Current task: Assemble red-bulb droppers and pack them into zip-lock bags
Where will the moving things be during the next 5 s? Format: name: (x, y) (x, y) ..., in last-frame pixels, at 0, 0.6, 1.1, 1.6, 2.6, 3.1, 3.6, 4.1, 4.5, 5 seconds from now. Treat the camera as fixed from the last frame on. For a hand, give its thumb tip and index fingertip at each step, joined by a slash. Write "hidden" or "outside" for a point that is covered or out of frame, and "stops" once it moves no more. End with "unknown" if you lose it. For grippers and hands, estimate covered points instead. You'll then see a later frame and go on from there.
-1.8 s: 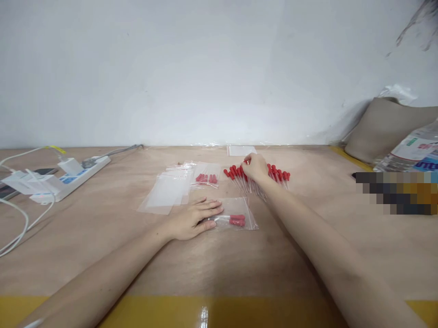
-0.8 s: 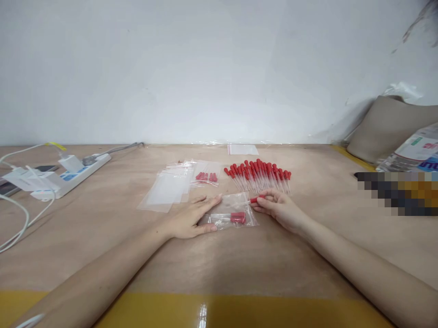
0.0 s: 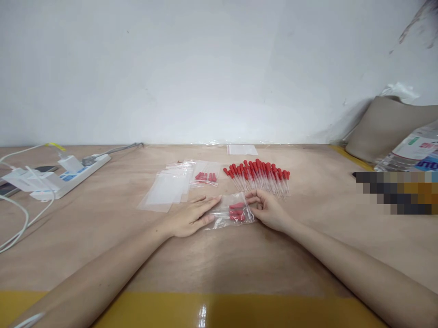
red-bulb dropper: hidden hidden hidden (265, 189) (228, 208) (222, 209) (223, 208) (224, 209) (224, 209) hidden
red-bulb dropper: hidden hidden hidden hidden hidden hidden hidden (269, 182) (259, 189) (234, 203)
left hand: (214, 221)/(223, 199) (214, 224)/(208, 216) (214, 225)/(210, 215) (214, 227)/(220, 206) (216, 225)/(220, 198) (215, 225)/(221, 202) (215, 225)/(222, 206) (215, 225)/(223, 206) (215, 225)/(224, 206) (216, 224)/(223, 197)
right hand: (249, 210)/(246, 199) (254, 176)/(254, 171) (246, 173)/(246, 163) (262, 183)/(273, 167) (240, 205)/(240, 204) (246, 193)/(246, 193) (240, 173)/(243, 166) (265, 177)/(276, 159) (261, 184)/(270, 178) (244, 203)/(245, 201)

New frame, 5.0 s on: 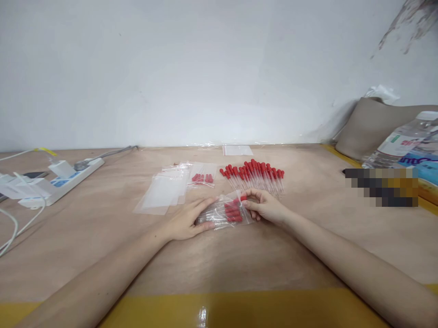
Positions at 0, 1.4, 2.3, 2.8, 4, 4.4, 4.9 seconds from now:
clear zip-lock bag: (223, 210) (228, 214) (213, 166) (204, 173) stops
clear zip-lock bag: (164, 191) (164, 191) (166, 188) (169, 188) (222, 210) stops
red-bulb dropper: (231, 203) (222, 206) hidden hidden hidden hidden hidden
red-bulb dropper: hidden hidden hidden hidden (248, 170) (260, 191) (259, 195)
left hand: (214, 225)/(220, 198) (213, 228)/(222, 205) (176, 190)/(165, 181) (172, 190)/(171, 192) (220, 237)/(225, 211) (215, 224)/(222, 206) (215, 224)/(222, 204)
right hand: (241, 202)/(242, 201) (237, 206)/(241, 201) (225, 163)/(226, 159) (224, 178)/(229, 180) (242, 165)/(245, 160) (257, 186)/(269, 173) (256, 189)/(265, 178)

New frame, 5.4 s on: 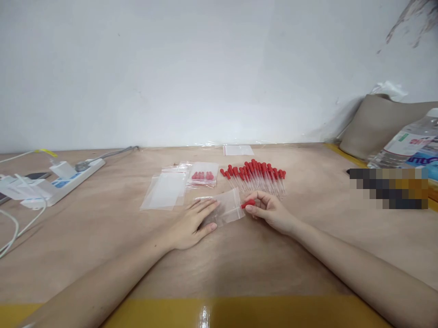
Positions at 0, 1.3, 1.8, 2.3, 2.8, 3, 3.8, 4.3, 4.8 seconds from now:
red-bulb dropper: (237, 210) (223, 219) (223, 219) (223, 220) (223, 220) (223, 219) (224, 222) stops
red-bulb dropper: hidden hidden hidden hidden (261, 191) (265, 191) (257, 197) (233, 213) (223, 218)
left hand: (216, 225)/(221, 203) (212, 227)/(207, 223) (212, 227)/(216, 220) (210, 227)/(222, 218) (211, 228)/(222, 217) (211, 228)/(223, 216) (211, 229)/(222, 217) (212, 229)/(219, 203) (212, 229)/(220, 206)
right hand: (247, 208)/(248, 204) (239, 210)/(241, 208) (236, 181)/(234, 183) (224, 177)/(224, 177) (254, 185)/(257, 170) (262, 189)/(273, 173) (257, 194)/(268, 187) (246, 211)/(244, 210) (244, 214)/(238, 207)

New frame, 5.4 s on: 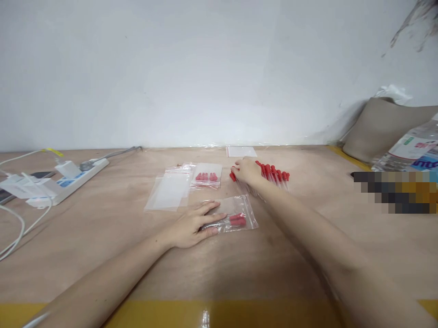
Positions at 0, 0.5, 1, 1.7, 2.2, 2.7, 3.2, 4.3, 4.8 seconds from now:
red-bulb dropper: hidden (246, 167) (267, 194) (239, 209) (225, 213) (225, 212) (226, 212) (228, 216) hidden
red-bulb dropper: hidden hidden hidden hidden hidden hidden (242, 169) (247, 201) (231, 210)
right hand: (234, 167)/(236, 168) (249, 150)/(250, 152) (278, 178)/(282, 181) (249, 207)/(251, 204) (250, 198)/(248, 197) (231, 180)/(234, 177) (241, 163)/(242, 162) (258, 196)/(258, 193) (242, 206)/(243, 206)

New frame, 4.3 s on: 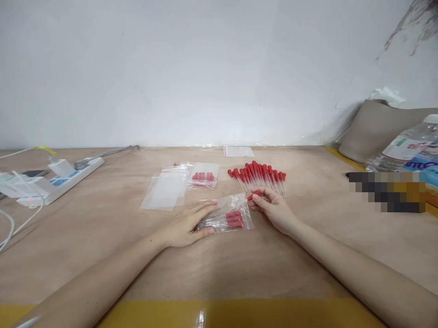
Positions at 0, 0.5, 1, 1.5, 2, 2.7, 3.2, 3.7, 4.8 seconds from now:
clear zip-lock bag: (227, 213) (225, 213) (225, 213) (226, 214) (226, 214) (226, 215) (226, 214) (226, 214) (206, 170)
red-bulb dropper: (243, 201) (228, 210) (221, 211) (222, 212) (222, 212) (223, 214) hidden hidden hidden
red-bulb dropper: hidden hidden hidden hidden (264, 182) (252, 198) (231, 208) (219, 210) hidden
left hand: (213, 231)/(220, 207) (214, 231)/(221, 206) (213, 232)/(222, 212) (214, 232)/(221, 211) (212, 231)/(221, 211) (213, 232)/(221, 208) (214, 232)/(221, 205) (213, 232)/(221, 206) (180, 192)/(171, 180)
right hand: (254, 196)/(254, 193) (238, 206)/(239, 205) (246, 186)/(245, 186) (233, 174)/(236, 173) (264, 171)/(266, 169) (257, 193)/(264, 190) (240, 208)/(246, 204) (235, 201)/(244, 197) (223, 166)/(224, 164)

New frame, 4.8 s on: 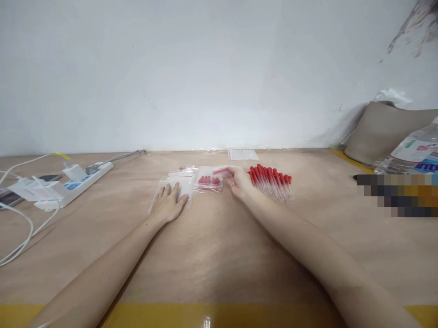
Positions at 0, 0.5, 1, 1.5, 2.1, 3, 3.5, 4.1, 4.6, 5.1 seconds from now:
clear zip-lock bag: (173, 191) (174, 193) (230, 222) (231, 221) (232, 220) (228, 220) (234, 222) (238, 223) stops
red-bulb dropper: hidden hidden hidden (247, 177) (267, 200) (236, 221) (233, 224) (237, 230) stops
red-bulb dropper: hidden hidden hidden (244, 188) (234, 194) (234, 194) (234, 194) (234, 194) (270, 195) (269, 202)
left hand: (186, 195)/(177, 184) (175, 189)/(176, 188) (224, 241)/(236, 224) (223, 234)/(232, 228) (223, 236)/(233, 222) (223, 234)/(232, 212) (216, 239)/(224, 215) (216, 238)/(227, 228) stops
right hand: (228, 169)/(229, 168) (240, 182)/(245, 194) (237, 183)/(241, 182) (245, 178)/(248, 183) (259, 198)/(272, 184) (249, 223)/(251, 219) (249, 222)/(242, 221) (241, 197)/(246, 193) (260, 186)/(259, 175) (266, 198)/(276, 190)

